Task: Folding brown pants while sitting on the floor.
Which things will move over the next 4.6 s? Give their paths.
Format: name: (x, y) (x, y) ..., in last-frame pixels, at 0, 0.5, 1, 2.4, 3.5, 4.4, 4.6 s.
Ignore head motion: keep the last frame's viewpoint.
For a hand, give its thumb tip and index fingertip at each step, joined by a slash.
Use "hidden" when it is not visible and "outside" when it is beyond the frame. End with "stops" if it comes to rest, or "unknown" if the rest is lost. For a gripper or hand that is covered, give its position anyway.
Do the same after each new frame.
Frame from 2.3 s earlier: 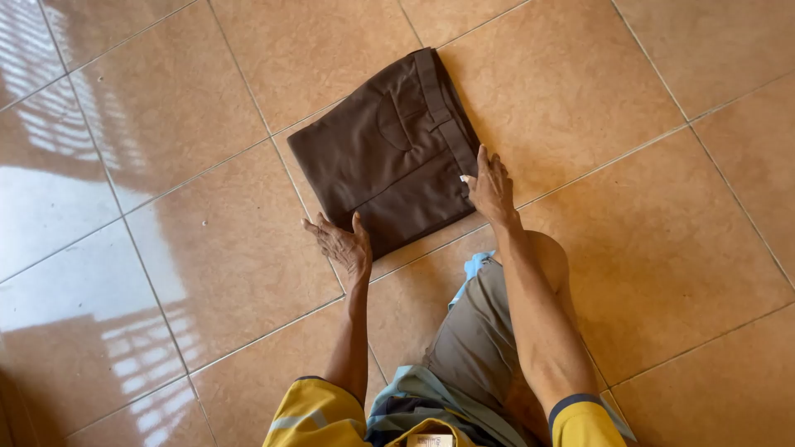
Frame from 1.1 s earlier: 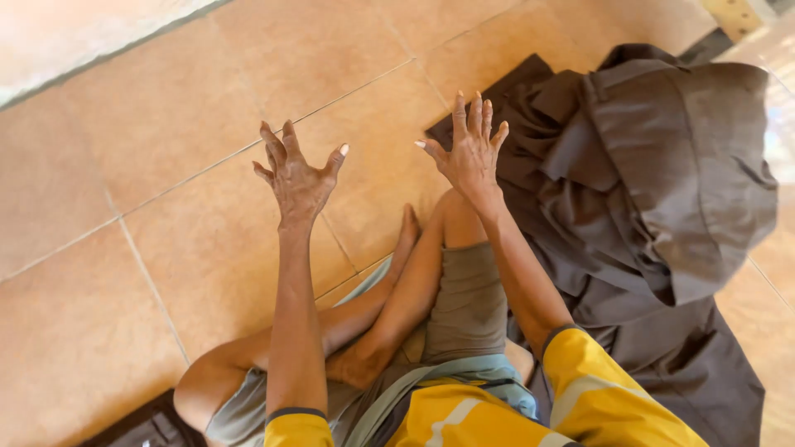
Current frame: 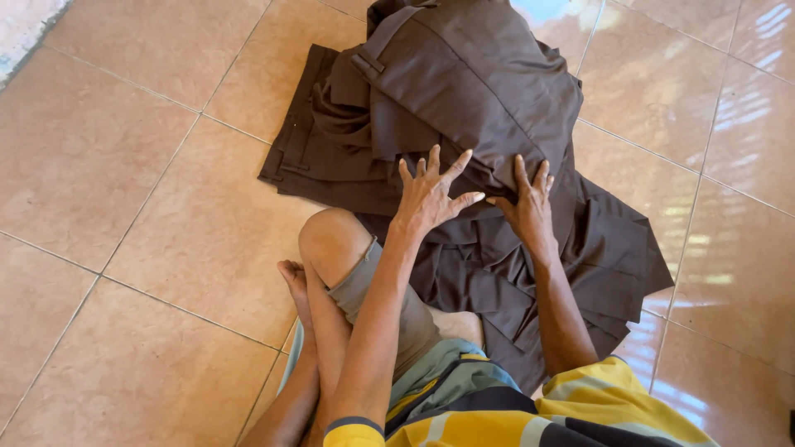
brown pants: (478, 93) (470, 109) (457, 149) (174, 404) outside (153, 436) (152, 446)
left hand: (479, 198)/(468, 153) (470, 207)/(436, 177) (393, 226)/(389, 193) outside outside outside outside
right hand: (488, 202)/(520, 158) (468, 221)/(472, 205) (396, 293)/(413, 272) (234, 417)/(205, 393) outside (248, 419)/(248, 398) (210, 387)/(218, 379)

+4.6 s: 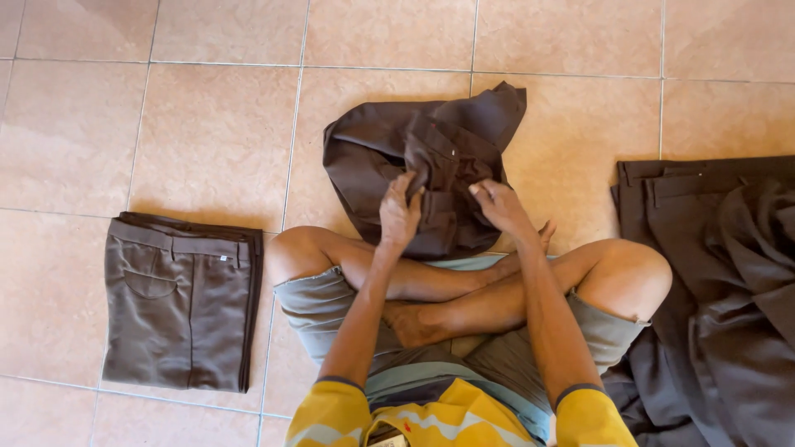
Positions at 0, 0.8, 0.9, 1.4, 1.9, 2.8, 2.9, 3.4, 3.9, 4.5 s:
brown pants: (420, 168) (423, 155) (422, 155) (422, 155) (424, 167) (428, 155) (428, 153) (426, 147) (423, 146) (424, 154)
left hand: (422, 191)/(417, 175) (435, 215)/(436, 211) (445, 223)/(441, 219) (459, 181)/(456, 176) (348, 168)/(359, 179) (385, 162)/(388, 160) (368, 157)/(374, 155) (444, 177)/(451, 163) (451, 201)/(453, 178) (415, 148)/(402, 140)
right hand: (474, 192)/(473, 193) (482, 199)/(477, 178) (482, 191)/(484, 185) (473, 187)/(465, 165) (480, 252)/(492, 240) (458, 211)/(451, 209) (460, 207)/(460, 199) (467, 203)/(464, 194) (474, 190)/(469, 181) (391, 240)/(389, 234)

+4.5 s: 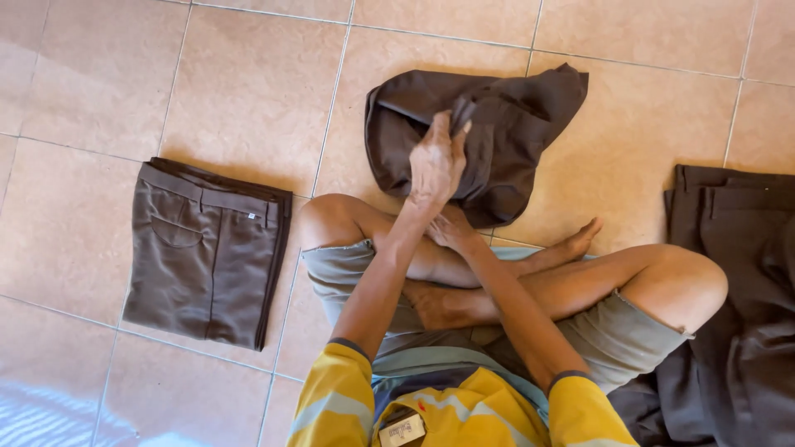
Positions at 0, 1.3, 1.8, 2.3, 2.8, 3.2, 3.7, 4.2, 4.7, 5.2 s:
brown pants: (472, 137) (450, 102) (443, 103) (450, 106) (491, 107) (502, 96) (505, 114) (491, 137) (488, 129) (465, 123)
left hand: (467, 129)/(454, 119) (330, 141)/(324, 143) (320, 145)/(315, 151) (316, 141)/(315, 147) (329, 137)/(326, 140) (333, 142)/(333, 136) (329, 142)/(329, 139) (368, 161)/(311, 159) (525, 159)/(537, 145) (371, 111)/(375, 85)
right hand: (423, 223)/(421, 217) (504, 157)/(539, 125) (528, 178)/(535, 152) (541, 188)/(536, 185) (597, 160)/(612, 137) (652, 122)/(668, 117) (750, 120)/(743, 98) (642, 153)/(643, 135) (643, 155)/(659, 127) (575, 170)/(580, 161)

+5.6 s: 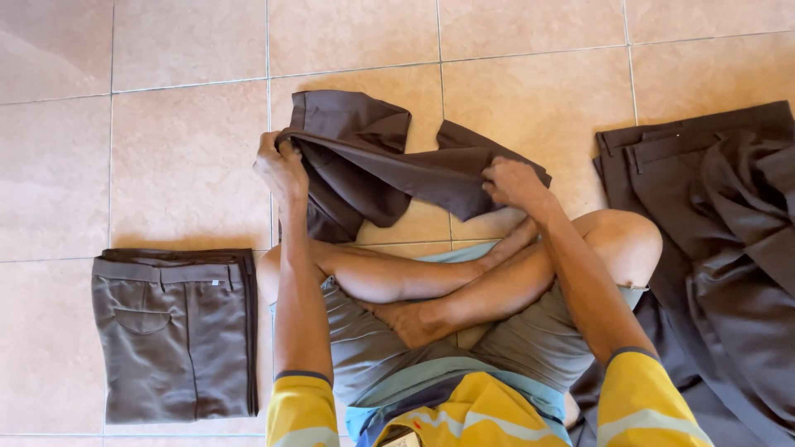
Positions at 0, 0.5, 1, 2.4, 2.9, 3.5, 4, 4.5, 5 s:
brown pants: (379, 164) (391, 134) (405, 150) (365, 150) (361, 150) (366, 151) (361, 150) (344, 152) (368, 150)
left hand: (280, 144)/(287, 136) (266, 191)/(268, 174) (389, 215)/(384, 186) (367, 207)/(370, 204) (367, 206)/(368, 205) (376, 213)/(371, 211) (377, 215)/(371, 186) (378, 215)/(374, 188) (387, 214)/(386, 195)
right hand: (487, 186)/(490, 181) (512, 186)/(504, 168) (501, 210)/(501, 184) (517, 171)/(518, 177) (515, 181)/(519, 178) (522, 155)/(529, 155) (512, 153)/(516, 147) (470, 169)/(485, 171) (515, 151)/(543, 141)

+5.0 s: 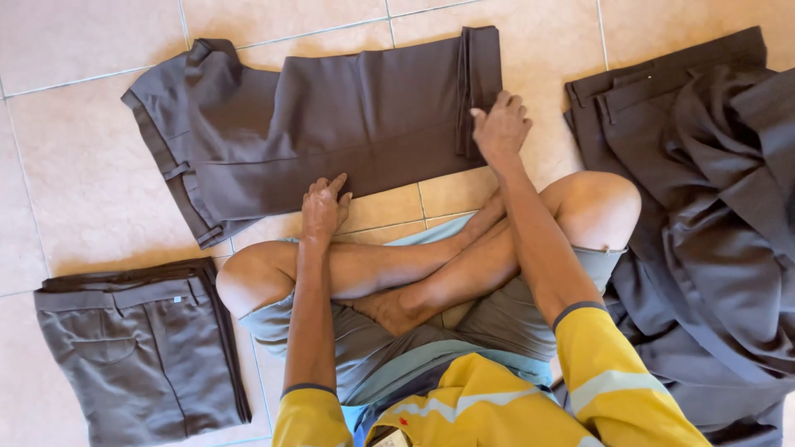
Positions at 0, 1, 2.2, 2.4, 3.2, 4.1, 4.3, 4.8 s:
brown pants: (317, 130) (299, 136) (322, 124) (315, 125) (328, 120) (372, 114) (359, 116) (355, 116)
left hand: (349, 197)/(345, 177) (349, 199)/(345, 178) (344, 193)/(332, 171) (342, 190)/(335, 171) (358, 201)/(362, 187) (414, 160)/(403, 157) (390, 164)/(383, 163) (382, 162)/(378, 165)
right hand: (474, 112)/(502, 99) (405, 157)/(405, 137) (479, 120)/(482, 114) (440, 106)/(438, 95) (511, 100)/(518, 99) (540, 101)/(562, 104) (536, 99)/(554, 102) (525, 107)/(537, 111)

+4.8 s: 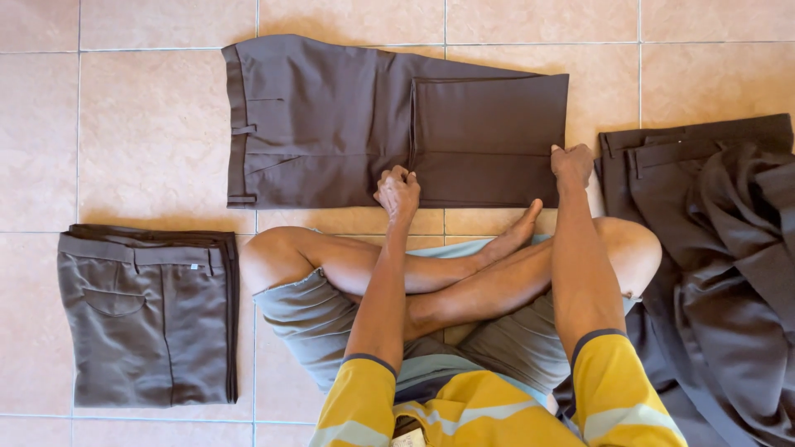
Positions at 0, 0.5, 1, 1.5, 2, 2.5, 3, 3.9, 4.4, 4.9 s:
brown pants: (395, 129) (396, 130) (395, 129) (395, 128) (397, 131) (405, 134) (365, 120) (398, 139) (388, 139) (386, 144)
left hand: (413, 176)/(409, 178) (412, 177)/(408, 180) (412, 176)/(407, 179) (411, 176)/(407, 176) (411, 186)/(413, 164) (446, 199)/(452, 181) (419, 185)/(420, 174) (348, 178)/(336, 178) (319, 175)/(310, 176) (328, 178)/(311, 184)
right hand: (556, 149)/(566, 154) (555, 149)/(566, 155) (554, 149)/(566, 154) (555, 148)/(567, 153) (565, 140)/(568, 136) (522, 75)/(532, 70) (460, 148)/(470, 156) (489, 161)/(490, 160) (458, 168)/(488, 154) (428, 178)/(449, 148)

